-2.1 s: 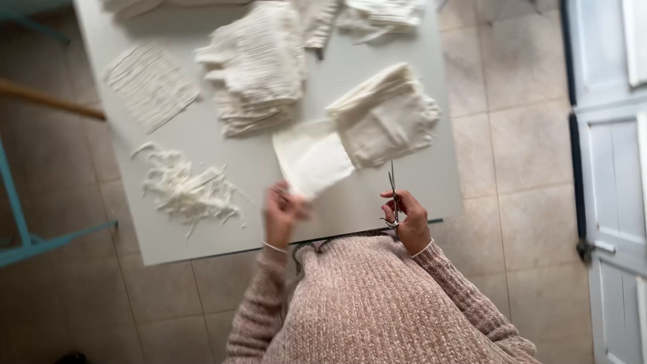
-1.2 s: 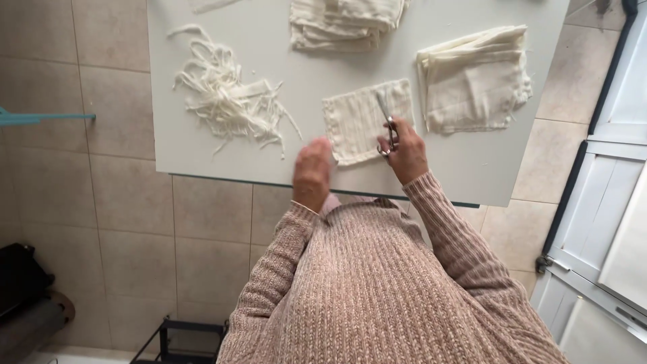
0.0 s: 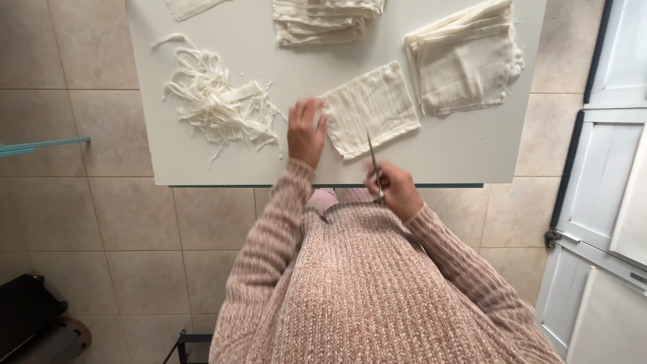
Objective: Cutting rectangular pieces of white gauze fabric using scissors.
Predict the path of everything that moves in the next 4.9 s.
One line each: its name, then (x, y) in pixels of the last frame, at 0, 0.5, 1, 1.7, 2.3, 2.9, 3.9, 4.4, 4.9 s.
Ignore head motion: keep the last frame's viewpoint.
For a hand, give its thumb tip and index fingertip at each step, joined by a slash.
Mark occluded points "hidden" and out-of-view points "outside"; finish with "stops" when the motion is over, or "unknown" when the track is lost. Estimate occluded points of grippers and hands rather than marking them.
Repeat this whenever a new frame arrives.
metal scissors: (376, 172) (394, 138) (396, 58) (407, 165) (398, 197) (384, 195) (384, 199) (380, 191) (374, 185)
left hand: (326, 114)/(323, 101) (338, 110)/(328, 101) (331, 107)/(327, 102) (304, 127)/(319, 118) (332, 153)/(336, 149) (365, 174)/(364, 173) (364, 177)/(366, 177) stops
right hand: (360, 181)/(364, 173) (387, 151)/(390, 137) (385, 74)/(399, 62) (395, 167)/(399, 164) (393, 221)/(398, 220) (376, 208)/(382, 210) (375, 215)/(385, 220) (372, 209)/(382, 215) (368, 201)/(376, 207)

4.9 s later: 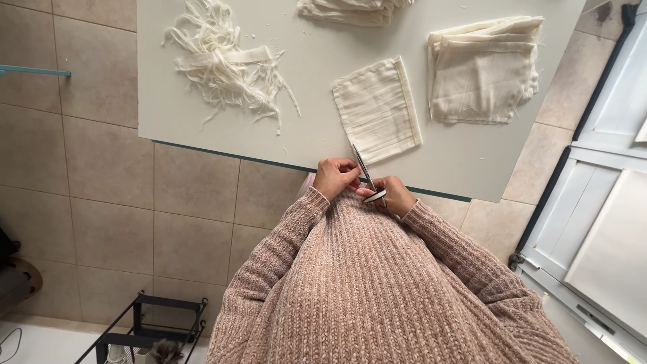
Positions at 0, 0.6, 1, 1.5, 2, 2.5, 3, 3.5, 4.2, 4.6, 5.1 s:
metal scissors: (368, 178) (362, 168) (361, 162) (360, 158) (356, 151) (353, 144) (349, 136) (345, 127) (340, 115) (338, 112) (362, 117)
left hand: (357, 171)/(360, 171) (355, 170)/(357, 169) (357, 173)/(356, 172) (355, 172)/(355, 174) (354, 176)/(354, 174) (352, 176)/(352, 177) (352, 178)/(354, 178) (352, 177)/(352, 179) (349, 176)/(350, 176) (350, 176)/(350, 175) (283, 126)/(279, 120)
right hand: (359, 193)/(365, 201) (354, 186)/(364, 195) (352, 178)/(363, 188) (352, 173)/(361, 183) (348, 169)/(358, 177) (346, 158)/(356, 167) (340, 148)/(349, 158) (334, 141)/(342, 150) (330, 128)/(338, 139) (327, 125)/(335, 135) (346, 124)/(350, 122)

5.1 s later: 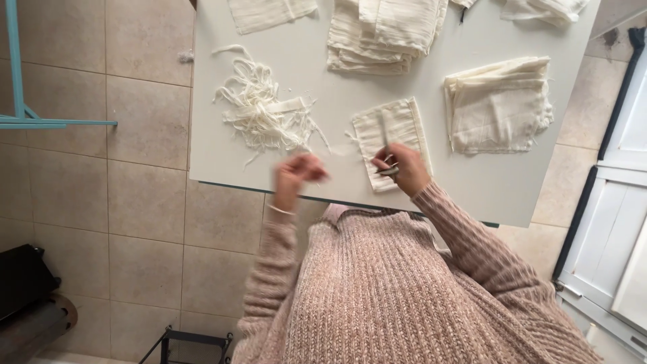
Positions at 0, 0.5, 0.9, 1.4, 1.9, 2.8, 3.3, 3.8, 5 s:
metal scissors: (387, 152) (402, 194) (416, 182) (426, 123) (387, 195) (389, 198) (385, 192) (386, 190) (378, 174)
white gauze rectangle: (391, 143) (393, 140) (396, 141) (394, 121) (399, 122) stops
left hand: (318, 164)/(314, 159) (386, 185)/(390, 162) (370, 161)/(380, 140) (394, 187)/(395, 165) (369, 172)/(367, 171) stops
right hand: (373, 158)/(376, 156) (403, 196)/(402, 186) (418, 186)/(417, 176) (421, 132)/(425, 124) (378, 204)/(381, 212) (378, 210)/(387, 218) (377, 207)/(386, 214) (377, 204)/(384, 212) (379, 196)/(377, 195)

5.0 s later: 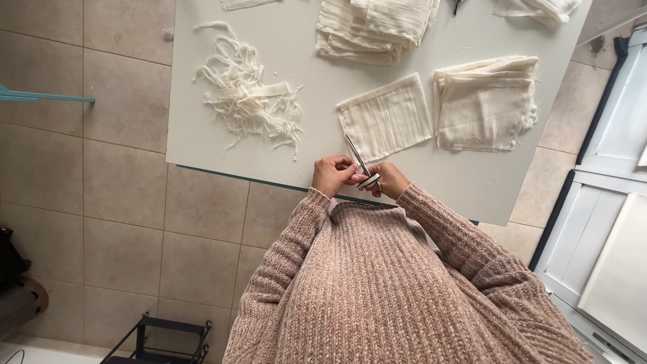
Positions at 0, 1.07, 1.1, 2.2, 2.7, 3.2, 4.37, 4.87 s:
metal scissors: (363, 166) (355, 151) (355, 151) (364, 152) (443, 171) (482, 182) outside hidden
white gauze rectangle: (384, 118) (384, 117) (384, 117) (386, 118) (386, 118) (375, 129) outside outside
white gauze rectangle: (485, 110) (485, 110) (485, 110) (485, 110) (485, 110) (485, 110) (473, 117) (479, 115)
left hand: (354, 168)/(354, 165) (355, 172)/(356, 167) (355, 173)/(356, 167) (302, 150)/(301, 147) (351, 141)/(330, 111) (389, 109)/(380, 92) (503, 95)/(522, 75) (513, 100)/(517, 93)
right hand: (363, 189)/(361, 188) (353, 171)/(358, 174) (353, 172)/(358, 174) (349, 159)/(355, 160) (428, 170)/(430, 175) (467, 179)/(468, 185) outside outside

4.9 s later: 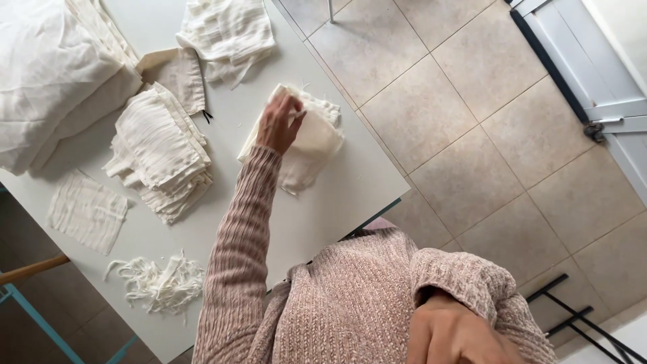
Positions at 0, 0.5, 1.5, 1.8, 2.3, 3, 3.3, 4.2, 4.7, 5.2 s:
metal scissors: hidden hidden (301, 277) (292, 272) (281, 276) (283, 277) (280, 276) (268, 270) (261, 269) (255, 264)
white gauze rectangle: (300, 142) (246, 191) (270, 213) (266, 213) (266, 214) (267, 217) (264, 220) stops
left hand: (304, 114)/(298, 109) (209, 222)/(205, 217) (264, 254)/(269, 252) (266, 259)/(268, 256) (265, 262)/(268, 259) (269, 264)/(271, 260) stops
right hand: outside outside (302, 293)/(313, 291) (289, 285)/(303, 285) (278, 292)/(293, 292) (283, 295)/(299, 294) (279, 292)/(295, 293) (266, 282)/(284, 284) (261, 282)/(278, 284) (254, 277)/(270, 279)

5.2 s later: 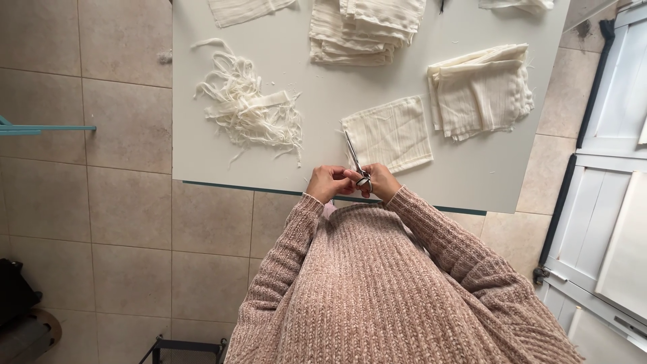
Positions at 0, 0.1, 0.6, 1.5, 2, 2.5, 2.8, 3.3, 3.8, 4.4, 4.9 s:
metal scissors: (358, 166) (357, 165) (356, 160) (356, 153) (384, 154) (362, 164) (360, 161) (358, 157) (358, 156) (358, 151) (357, 149)
left hand: (352, 180)/(353, 178) (350, 181)/(353, 179) (353, 182)/(354, 181) (344, 135)/(337, 122) (339, 132)/(335, 117) (346, 127)/(343, 124) (346, 125)/(343, 125) (344, 123)/(341, 126) (344, 125)/(341, 127) (344, 126)/(344, 124) (344, 125)/(345, 122)
right hand: (347, 176)/(359, 189) (347, 174)/(360, 187) (344, 166)/(357, 180) (345, 159)/(354, 172) (369, 164)/(373, 169) (353, 172)/(358, 182) (350, 167)/(354, 181) (347, 162)/(352, 177) (347, 163)/(356, 177) (346, 157)/(354, 172) (346, 159)/(355, 171)

